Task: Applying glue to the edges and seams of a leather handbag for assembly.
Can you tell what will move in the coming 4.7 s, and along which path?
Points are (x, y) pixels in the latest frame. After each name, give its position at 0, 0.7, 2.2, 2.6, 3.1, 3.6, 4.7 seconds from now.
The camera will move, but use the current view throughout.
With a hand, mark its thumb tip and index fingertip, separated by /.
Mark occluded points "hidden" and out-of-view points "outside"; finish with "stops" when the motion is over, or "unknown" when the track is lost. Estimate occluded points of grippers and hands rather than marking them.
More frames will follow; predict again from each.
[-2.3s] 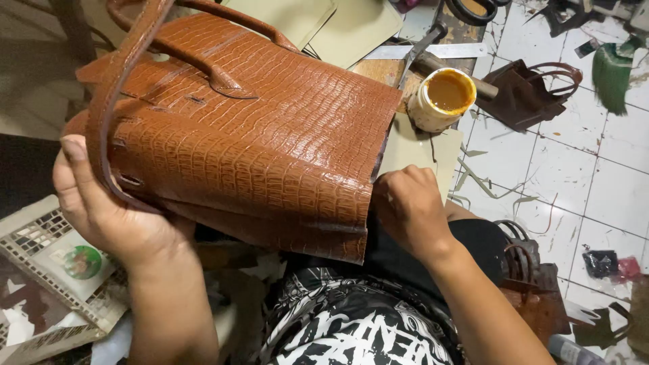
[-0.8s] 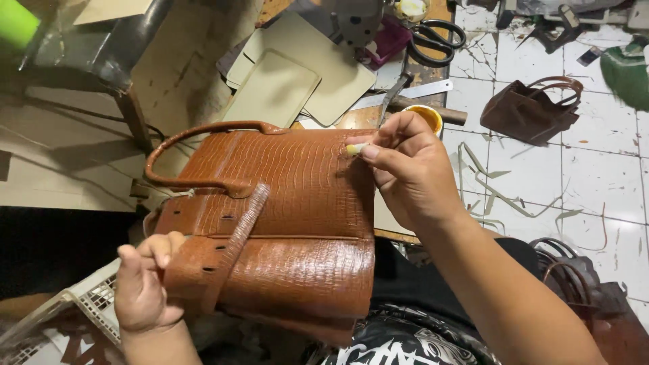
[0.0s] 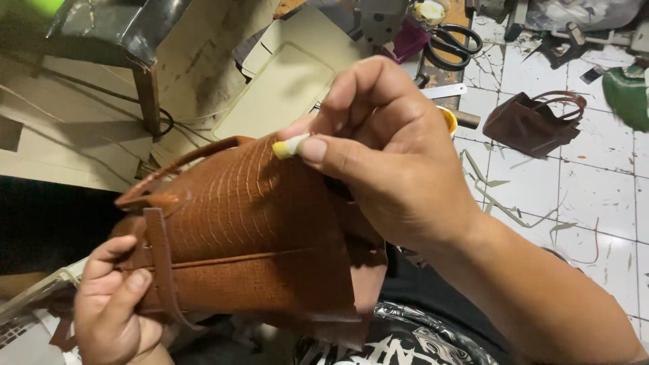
tan crocodile-pattern leather handbag: (248, 233) (203, 202) (255, 168) (254, 164) (262, 172) (247, 171) (255, 153)
small yellow-tipped glue applicator: (290, 147) (222, 79) (412, 207) (403, 216) (418, 204) (449, 182) (440, 239)
left hand: (141, 282)/(131, 241) (79, 253)/(38, 224) (164, 194)/(152, 156) (165, 189)/(151, 152) (172, 208)/(159, 171) (163, 193)/(150, 157) (170, 156)/(164, 121)
right hand: (314, 154)/(338, 111) (335, 85)/(333, 26) (420, 213)/(418, 207) (407, 222)/(408, 215) (425, 215)/(424, 209) (460, 194)/(456, 183) (446, 249)/(445, 240)

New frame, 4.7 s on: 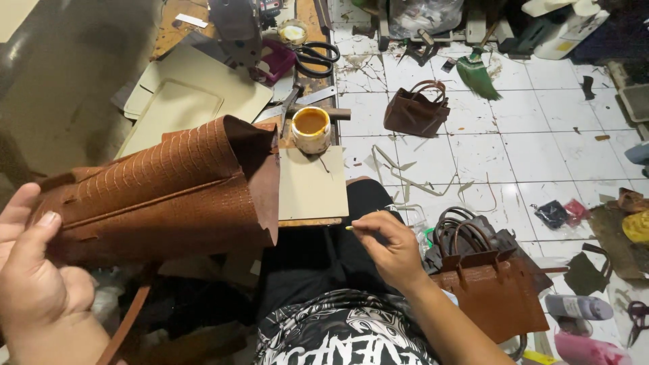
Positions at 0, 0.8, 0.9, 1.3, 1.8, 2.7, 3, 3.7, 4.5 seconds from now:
tan crocodile-pattern leather handbag: (152, 198) (148, 224) (150, 225) (150, 226) (151, 228) (153, 227) (158, 226) (160, 224) (164, 222)
small yellow-tipped glue applicator: (351, 228) (343, 184) (333, 161) (314, 130) (317, 129) hidden hidden hidden hidden
left hand: (46, 224)/(32, 190) (42, 275)/(23, 237) (39, 271)/(21, 236) (43, 277)/(22, 233) (47, 277)/(24, 234) (40, 277)/(16, 232) (44, 277)/(24, 231) (44, 279)/(26, 234) (53, 275)/(33, 232)
right hand: (359, 235)/(354, 228) (355, 197)/(348, 186) (340, 167)/(337, 161) (319, 129)/(319, 124) (324, 126)/(324, 120) (295, 180)/(287, 172) (281, 183)/(266, 177) (275, 193)/(275, 186) (282, 159)/(281, 176)

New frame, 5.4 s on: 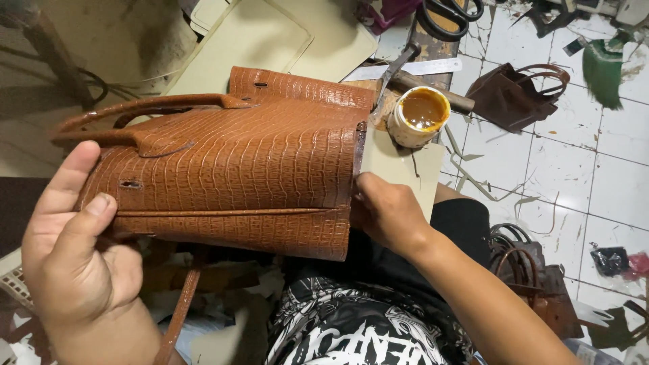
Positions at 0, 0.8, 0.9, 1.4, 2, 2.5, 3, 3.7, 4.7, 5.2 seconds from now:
tan crocodile-pattern leather handbag: (231, 170) (223, 160) (223, 157) (235, 157) (241, 159) (241, 162) (241, 167) stops
left hand: (106, 209)/(93, 149) (99, 200)/(86, 141) (101, 198)/(83, 142) (119, 196)/(99, 143) (124, 206)/(109, 150) (124, 210)/(108, 153) (120, 218)/(102, 162) (127, 221)/(109, 164) (130, 219)/(112, 164) (131, 223)/(115, 169)
right hand: (358, 211)/(358, 194) (355, 222)/(360, 209) (363, 221)/(365, 205) (443, 121)/(451, 116) (433, 117)/(439, 108) (452, 132)/(456, 122) (369, 208)/(365, 196) (374, 192)/(369, 178) (363, 216)/(364, 205) (360, 222)/(362, 211)

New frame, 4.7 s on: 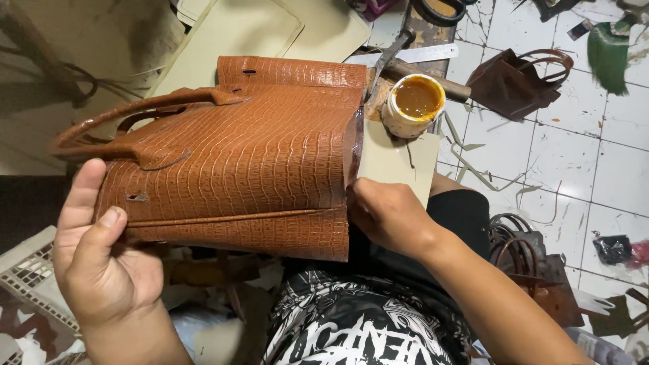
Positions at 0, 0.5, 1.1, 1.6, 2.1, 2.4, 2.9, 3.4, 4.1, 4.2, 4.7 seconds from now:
tan crocodile-pattern leather handbag: (235, 164) (234, 165) (233, 167) (236, 170) (235, 168) (233, 165) (241, 170) (244, 172) (245, 170) stops
small yellow-tipped glue applicator: hidden hidden (415, 112) (414, 102) (429, 118) (396, 165) hidden hidden hidden hidden hidden
left hand: (117, 219)/(97, 164) (118, 223)/(100, 168) (112, 230)/(93, 176) (117, 230)/(102, 177) (119, 234)/(99, 179) (119, 233)/(97, 182) (134, 238)/(109, 190) (142, 244)/(116, 192) (148, 246)/(121, 194) (147, 245)/(119, 194) (148, 244)/(126, 194)
right hand: (357, 210)/(358, 199) (354, 216)/(356, 205) (425, 108)/(436, 109) (422, 107)/(427, 99) (437, 118)/(445, 110) (401, 167)/(410, 159) (361, 217)/(363, 210) (363, 202)/(360, 188) (367, 226)/(365, 220) (366, 219)/(364, 203) (360, 224)/(360, 215)

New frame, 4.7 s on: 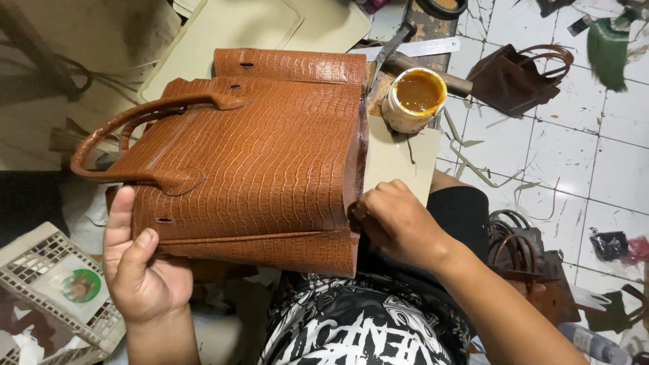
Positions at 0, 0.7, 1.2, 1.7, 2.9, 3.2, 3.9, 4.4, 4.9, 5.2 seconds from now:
tan crocodile-pattern leather handbag: (251, 164) (254, 174) (256, 180) (267, 183) (250, 92) (249, 132) (265, 152) (260, 156) (254, 163) (244, 149)
small yellow-tipped glue applicator: hidden (369, 221) (334, 197) (333, 185) (361, 188) (324, 233) (297, 237) (301, 233) (316, 220) (344, 200)
left hand: (150, 240)/(129, 190) (164, 245)/(145, 200) (203, 270)/(190, 217) (165, 228)/(170, 199) (12, 11)/outside (100, 110)/(102, 70) (158, 144)/(120, 129) (185, 163)/(156, 144) (149, 156)/(155, 153) (121, 114)/(117, 95)
right hand: (361, 222)/(361, 213) (381, 222)/(394, 202) (350, 196)/(357, 173) (349, 188)/(362, 160) (382, 196)/(420, 164) (333, 241)/(344, 229) (305, 245)/(313, 237) (308, 241)/(317, 229) (325, 228)/(338, 217) (359, 208)/(379, 201)

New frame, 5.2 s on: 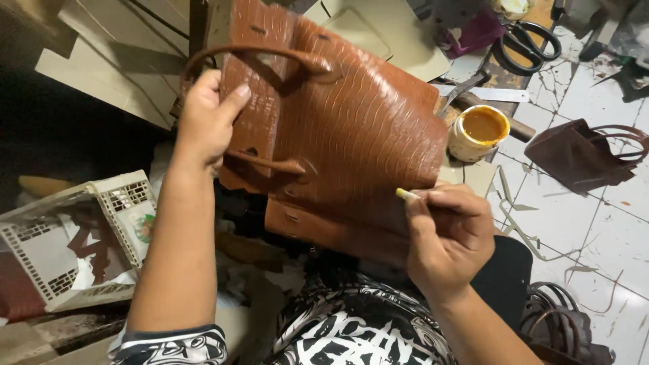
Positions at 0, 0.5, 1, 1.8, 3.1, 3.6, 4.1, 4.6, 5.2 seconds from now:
tan crocodile-pattern leather handbag: (330, 137) (368, 87) (318, 113) (302, 119) (289, 125) stops
small yellow-tipped glue applicator: (406, 194) (420, 194) (357, 227) hidden (485, 133) (437, 157) hidden hidden hidden
left hand: (243, 94)/(244, 80) (214, 28)/outside (227, 84)/(228, 79) (198, 84)/(200, 81) (181, 91)/(184, 77) (177, 91)/(180, 71) (181, 92)/(185, 73) stops
right hand: (416, 204)/(438, 199) (424, 208)/(450, 207) (367, 241)/(368, 234) (396, 204)/(400, 189) (499, 134)/(502, 121) (445, 161)/(447, 150) (405, 168)/(409, 158) (405, 163)/(393, 151) (407, 161)/(403, 141)

